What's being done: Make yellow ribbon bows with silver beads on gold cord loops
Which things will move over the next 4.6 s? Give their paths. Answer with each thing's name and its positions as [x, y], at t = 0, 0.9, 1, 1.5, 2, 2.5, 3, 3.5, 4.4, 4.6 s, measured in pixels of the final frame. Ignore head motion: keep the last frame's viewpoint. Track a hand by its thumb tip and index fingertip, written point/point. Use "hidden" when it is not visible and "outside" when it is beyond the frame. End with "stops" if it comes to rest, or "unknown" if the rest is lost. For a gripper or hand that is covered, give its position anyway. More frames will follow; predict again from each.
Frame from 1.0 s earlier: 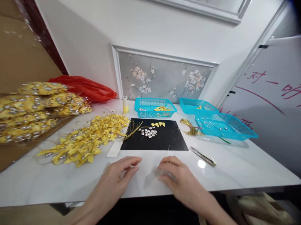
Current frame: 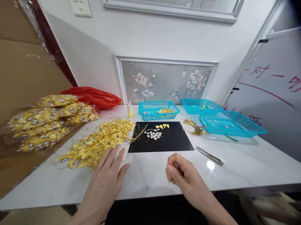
needle with yellow thread: hidden [155, 170] [156, 177] [162, 186] [158, 184] [155, 185] [166, 176] [169, 173] [213, 147] [223, 143]
left hand: [127, 162]/[126, 151] [152, 171]/[150, 186] [148, 170]/[145, 186] [163, 188]/[165, 204] [158, 185]/[158, 197] [154, 182]/[141, 189] [145, 181]/[137, 186] [145, 187]/[139, 193] [164, 168]/[160, 173] [169, 148]/[168, 148]
right hand: [167, 163]/[170, 171] [159, 177]/[157, 176] [160, 176]/[157, 185] [163, 179]/[165, 196] [163, 178]/[162, 193] [162, 182]/[163, 196] [174, 176]/[171, 185] [177, 172]/[173, 179] [219, 141]/[218, 148] [223, 139]/[220, 144]

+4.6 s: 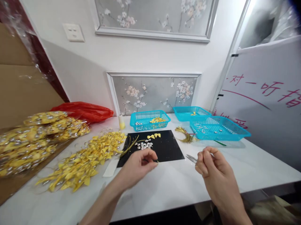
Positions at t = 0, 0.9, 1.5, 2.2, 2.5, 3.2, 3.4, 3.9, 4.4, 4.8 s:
yellow ribbon bow: [158, 135] [168, 131] [164, 171] [144, 175] [145, 175] [148, 184] [149, 190] [148, 195] [148, 198] [148, 198]
needle with yellow thread: [204, 154] [200, 170] [167, 172] [148, 171] [149, 172] [155, 177] [156, 181] [156, 186] [157, 188] [158, 188]
left hand: [156, 162]/[156, 162] [170, 130]/[169, 128] [166, 168]/[162, 172] [142, 181]/[144, 172] [142, 181]/[143, 173] [148, 178]/[147, 185] [147, 184]/[148, 187] [148, 188]/[151, 198] [148, 188]/[152, 198] [148, 191]/[148, 200]
right hand: [203, 150]/[203, 154] [205, 160]/[200, 155] [170, 172]/[167, 181] [159, 179]/[148, 182] [159, 178]/[150, 185] [160, 179]/[150, 185] [161, 185]/[150, 192] [162, 188]/[148, 196] [162, 189]/[150, 200] [160, 190]/[151, 204]

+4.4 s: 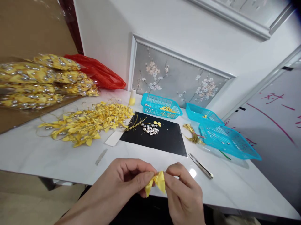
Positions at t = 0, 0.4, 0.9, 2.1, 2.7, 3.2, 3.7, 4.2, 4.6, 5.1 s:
yellow ribbon bow: [156, 181] [157, 182] [157, 180] [156, 185] [154, 177] [149, 162] [147, 160] [147, 158] stops
silver bead: hidden hidden hidden hidden hidden hidden hidden hidden [160, 146] [156, 165]
needle with yellow thread: [164, 173] [164, 174] [165, 173] [162, 177] [157, 180] [163, 183] [170, 164] [169, 160] [170, 158] [159, 164]
left hand: [159, 171]/[159, 182] [158, 174]/[156, 183] [156, 174]/[158, 181] [156, 181]/[157, 189] [154, 172]/[157, 185] [147, 157]/[150, 162] [144, 153]/[149, 157] [161, 136]/[162, 130] [163, 145]/[162, 141] [163, 167]/[157, 161]
right hand: [168, 176]/[154, 182] [166, 177]/[154, 187] [169, 177]/[157, 187] [165, 178]/[156, 190] [166, 175]/[157, 176] [173, 182]/[165, 192] [175, 161]/[170, 165] [173, 159]/[168, 165] [173, 159]/[168, 162] [166, 166]/[158, 168]

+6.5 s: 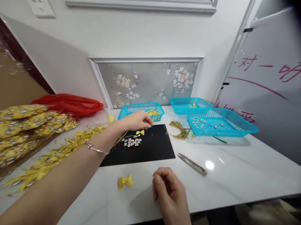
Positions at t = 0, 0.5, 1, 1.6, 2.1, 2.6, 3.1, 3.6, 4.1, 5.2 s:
yellow ribbon bow: [125, 182] [125, 182] [125, 182] [125, 182] [125, 182] [125, 182] [125, 182] [128, 195] [120, 211] [117, 200]
silver bead: hidden hidden [147, 143] [133, 180] [124, 193] [121, 201] [114, 194] [122, 200] [110, 220] [110, 212]
needle with yellow thread: [153, 176] [149, 182] [152, 180] [145, 176] [131, 189] [123, 198] [130, 184] [134, 184] [173, 186] [116, 206]
left hand: [155, 126]/[156, 123] [144, 137]/[146, 133] [148, 143]/[149, 143] [137, 181]/[137, 176] [128, 193]/[129, 188] [120, 201]/[129, 202] [114, 194]/[119, 193] [122, 201]/[125, 202] [112, 222]/[109, 223] [108, 212]/[106, 215]
right hand: [157, 172]/[153, 181] [151, 178]/[149, 189] [153, 177]/[151, 186] [152, 179]/[144, 179] [138, 189]/[125, 196] [129, 199]/[121, 202] [130, 184]/[121, 201] [139, 180]/[129, 196] [174, 182]/[171, 189] [128, 214]/[114, 214]

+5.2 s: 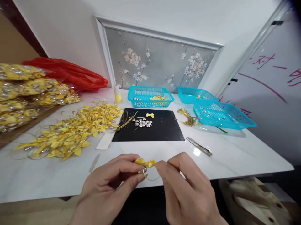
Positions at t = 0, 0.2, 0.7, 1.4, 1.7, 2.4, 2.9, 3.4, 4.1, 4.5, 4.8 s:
yellow ribbon bow: [145, 163] [146, 163] [145, 163] [146, 164] [144, 165] [148, 172] [148, 176] [149, 179] [149, 190] stops
silver bead: [143, 171] [143, 170] [143, 171] [145, 172] [142, 171] hidden hidden hidden hidden [145, 195] [143, 193]
needle with yellow thread: [154, 164] [154, 165] [153, 165] [152, 167] [152, 169] [150, 176] [151, 180] [156, 168] [149, 179] [153, 153] [162, 146]
left hand: [140, 171]/[140, 172] [142, 171]/[142, 172] [140, 171]/[140, 173] [138, 172]/[145, 174] [140, 170]/[142, 158] [142, 177]/[148, 183] [141, 180]/[145, 187] [133, 184]/[145, 193] [144, 184]/[150, 193] [149, 187]/[146, 174] [149, 189]/[148, 178]
right hand: [168, 170]/[154, 170] [167, 169]/[154, 170] [166, 169]/[153, 169] [165, 171]/[152, 170] [163, 174]/[152, 175] [159, 175]/[151, 182] [159, 176]/[156, 179] [161, 180]/[154, 177] [153, 183]/[151, 188] [157, 149]/[162, 157] [164, 139]/[169, 146]

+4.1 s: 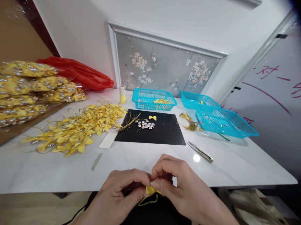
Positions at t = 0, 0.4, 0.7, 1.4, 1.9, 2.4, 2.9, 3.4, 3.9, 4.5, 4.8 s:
yellow ribbon bow: [151, 190] [152, 190] [153, 189] [149, 178] [150, 182] [153, 188] [148, 180] [150, 167] [141, 158] [137, 156] [137, 156]
silver bead: hidden [149, 193] [148, 191] [149, 183] [149, 187] [149, 191] hidden hidden hidden [136, 160] [136, 160]
needle with yellow thread: [151, 180] [157, 155] [165, 148] [156, 175] [177, 150] [141, 176] [154, 176] [173, 141] [157, 152] [159, 155] [159, 155]
left hand: [145, 185]/[151, 194] [151, 187]/[149, 174] [152, 188]/[151, 178] [154, 185]/[152, 174] [151, 187]/[149, 178] [152, 188]/[156, 173] [152, 177]/[154, 166] [147, 165]/[152, 171] [139, 159]/[146, 161] [144, 114]/[144, 110] [147, 117]/[147, 112]
right hand: [155, 183]/[153, 189] [160, 150]/[165, 159] [168, 142]/[172, 149] [155, 177]/[156, 189] [180, 150]/[173, 150] [158, 180]/[137, 181] [159, 178]/[155, 185] [178, 145]/[169, 139] [163, 155]/[154, 149] [165, 151]/[162, 156] [164, 151]/[160, 155]

